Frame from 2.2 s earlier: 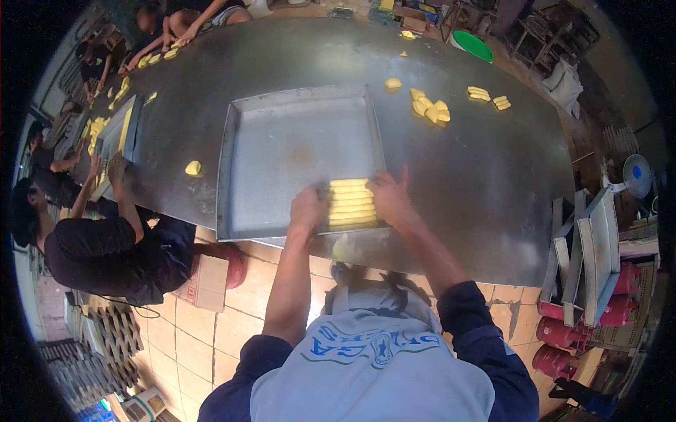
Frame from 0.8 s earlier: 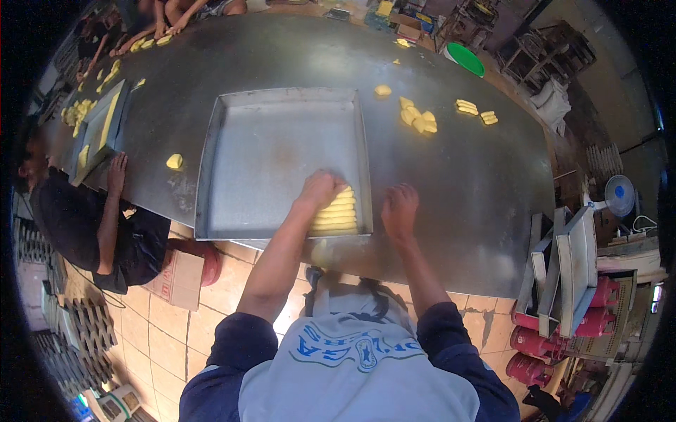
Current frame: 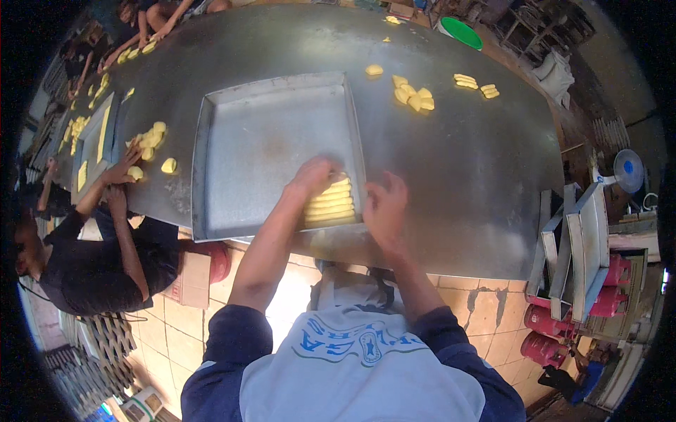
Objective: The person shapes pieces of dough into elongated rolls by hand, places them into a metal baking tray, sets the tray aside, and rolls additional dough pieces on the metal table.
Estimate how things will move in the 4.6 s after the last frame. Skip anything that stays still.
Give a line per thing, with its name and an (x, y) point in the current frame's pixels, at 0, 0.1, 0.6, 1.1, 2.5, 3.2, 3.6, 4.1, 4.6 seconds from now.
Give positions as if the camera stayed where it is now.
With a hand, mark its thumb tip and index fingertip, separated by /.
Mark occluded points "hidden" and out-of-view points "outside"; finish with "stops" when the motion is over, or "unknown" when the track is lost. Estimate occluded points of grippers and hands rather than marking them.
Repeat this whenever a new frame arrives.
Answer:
bunch of three yellow dough rolls: (465, 81) (465, 81) (465, 81) (465, 81) (465, 81) (465, 81) (454, 84) (453, 83) (347, 128)
left hand: (340, 177)/(340, 169) (343, 181)/(343, 170) (322, 182)/(316, 167) (338, 187)/(321, 166) (322, 182)/(316, 173) (429, 203)/(425, 198) (429, 203)/(426, 196) (428, 176)/(417, 167) (326, 135)/(324, 122)
right hand: (368, 199)/(367, 189) (379, 200)/(377, 190) (348, 192)/(353, 185) (351, 187)/(363, 176) (349, 193)/(349, 175) (480, 123)/(482, 117) (462, 84)/(462, 81) (455, 77)/(449, 72) (360, 116)/(351, 112)

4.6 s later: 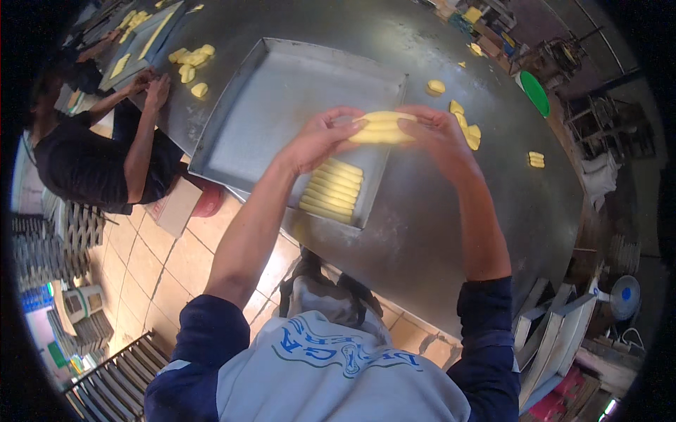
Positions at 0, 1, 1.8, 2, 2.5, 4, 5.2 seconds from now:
bunch of three yellow dough rolls: (382, 128) (347, 154) stops
bunch of three yellow dough rolls: (537, 159) (537, 159) (537, 159) (537, 159) (537, 159) (530, 156) (544, 179)
left hand: (359, 124)/(364, 112) (336, 151)/(341, 138) (327, 149)/(324, 138) (351, 143)/(355, 131) (391, 168)/(402, 163) (587, 267)/(577, 280) (592, 341)/(543, 363)
right hand: (401, 121)/(394, 114) (374, 164)/(366, 152) (370, 174)/(389, 152) (370, 175)/(387, 152) (401, 195)/(416, 173) (536, 161)/(542, 157) (554, 177)/(554, 169)

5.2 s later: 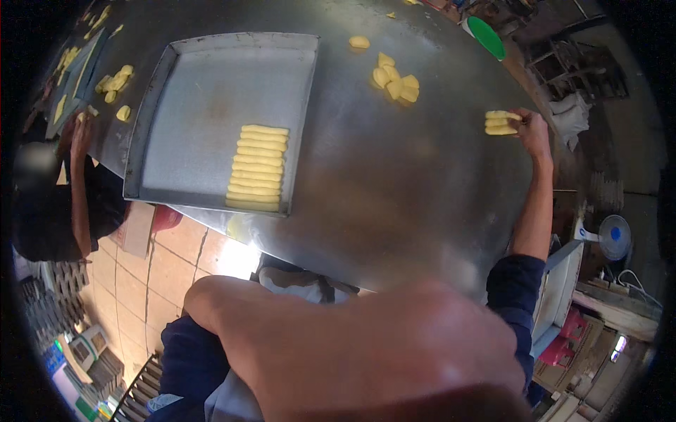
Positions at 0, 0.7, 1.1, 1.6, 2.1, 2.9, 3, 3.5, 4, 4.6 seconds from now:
square metal baking tray: (225, 121) (225, 121) (225, 121) (225, 121) (225, 121) (220, 117) (222, 116) (239, 75) stops
bunch of three yellow dough rolls: (502, 122) (286, 89) (261, 100) (279, 113) (286, 72) stops
yellow dough piece: (409, 94) (409, 94) (409, 94) (409, 94) (409, 94) (409, 94) (409, 94) (409, 94) (396, 96) (348, 229)
yellow dough piece: (410, 82) (410, 82) (410, 82) (410, 82) (410, 82) (410, 82) (410, 82) (410, 82) (398, 85) (364, 206)
yellow dough piece: (394, 90) (394, 90) (394, 90) (394, 90) (394, 90) (394, 90) (394, 90) (394, 90) (383, 92) (340, 202)
left hand: outside (246, 90)/(268, 77) (241, 100)/(251, 85) (262, 112)/(266, 99) (252, 117)/(250, 104) (296, 113)/(296, 110) (297, 117)/(297, 113) (266, 172)/(259, 153) (248, 227)/(232, 210) (351, 218)/(341, 190)
right hand: (514, 120)/(513, 110) (297, 73)/(295, 62) (277, 87)/(279, 81) (298, 116)/(292, 104) (306, 109)/(302, 92) (301, 178)/(314, 159) (302, 179)/(314, 160) (308, 128)/(319, 113) (397, 89)/(399, 83) (363, 212)/(373, 197)

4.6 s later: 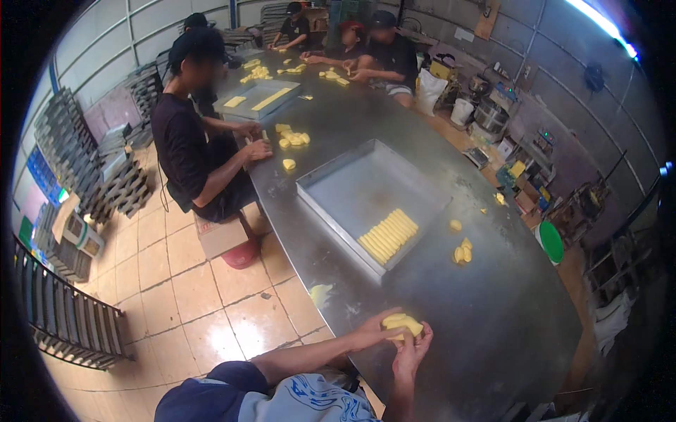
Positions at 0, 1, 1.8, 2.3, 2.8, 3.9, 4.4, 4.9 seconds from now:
yellow dough piece: (396, 331) (381, 348) (429, 392) (420, 397) (427, 400) (400, 383) (405, 382) (407, 385)
yellow dough piece: (412, 326) outside (472, 363) stops
yellow dough piece: (395, 320) (446, 320) stops
left hand: (401, 327)/(402, 310) (392, 344)/(396, 339) (431, 389)/(435, 380) (424, 389)/(425, 386) (427, 396)/(433, 387) (397, 383)/(398, 360) (399, 371)/(393, 352) (398, 382)/(396, 361)
right hand: (409, 329)/(420, 324) outside (442, 389)/(447, 378) (423, 391)/(426, 383) (438, 395)/(438, 390) (397, 389)/(434, 372) (417, 386)/(454, 379) (407, 394)/(442, 381)

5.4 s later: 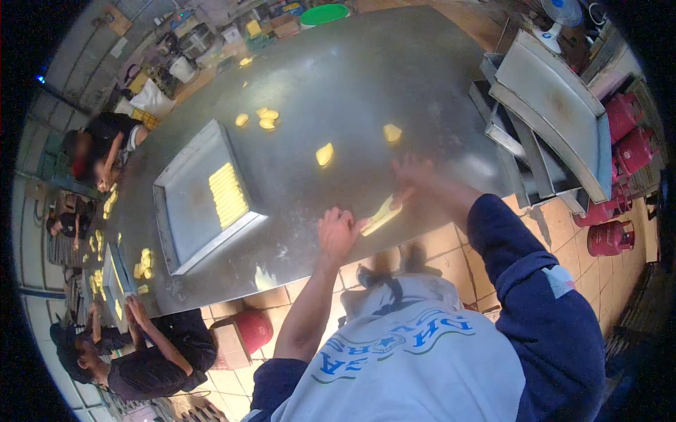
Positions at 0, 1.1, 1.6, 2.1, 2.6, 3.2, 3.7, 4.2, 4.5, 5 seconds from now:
yellow dough piece: (381, 215) (378, 214) (376, 213) (358, 188) stops
yellow dough piece: (392, 133) (392, 133) (392, 133) (392, 133) (381, 139) (325, 236) (353, 233) (396, 221) stops
left hand: (372, 223)/(352, 222) (370, 214)/(352, 213) (363, 214)/(350, 211) (343, 204)/(339, 191) (347, 214)/(336, 209) (319, 232)/(319, 224) (341, 232)/(351, 221) (392, 219)/(389, 211) (392, 216)/(379, 209) (385, 222)/(361, 217)
right hand: (395, 206)/(395, 164) (383, 201)/(391, 169) (388, 195)/(394, 181) (379, 175)/(372, 171) (382, 143)/(385, 134) (334, 226)/(327, 218) (360, 237)/(354, 216) (393, 207)/(388, 198) (390, 215)/(385, 195) (397, 224)/(393, 179)

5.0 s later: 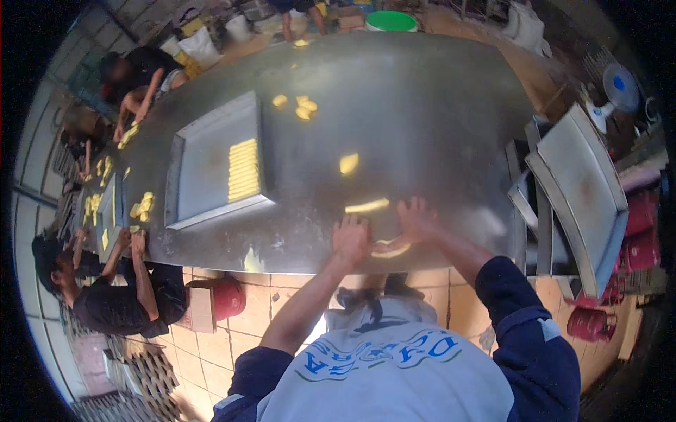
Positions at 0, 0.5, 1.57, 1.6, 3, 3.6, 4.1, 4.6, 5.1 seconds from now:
yellow dough piece: (367, 206) (367, 206) (367, 206) (367, 206) (367, 206) (368, 206) (380, 219) (380, 228) (344, 199)
yellow dough piece: (390, 249) (391, 243) (393, 243) (392, 243) (387, 235) (378, 228) (380, 227) (381, 233) (347, 206)
left hand: (384, 247)/(364, 234) (379, 242)/(358, 237) (384, 245)/(365, 237) (384, 244)/(364, 236) (376, 243)/(366, 233) (355, 216)/(348, 203) (362, 225)/(360, 217) (368, 240)/(366, 223) (328, 204)/(331, 200)
right hand: (396, 252)/(406, 208) (411, 236)/(430, 193) (411, 238)/(426, 196) (410, 236)/(427, 194) (401, 227)/(403, 219) (391, 207)/(385, 196) (404, 217)/(399, 212) (398, 231)/(397, 218) (365, 195)/(362, 187)

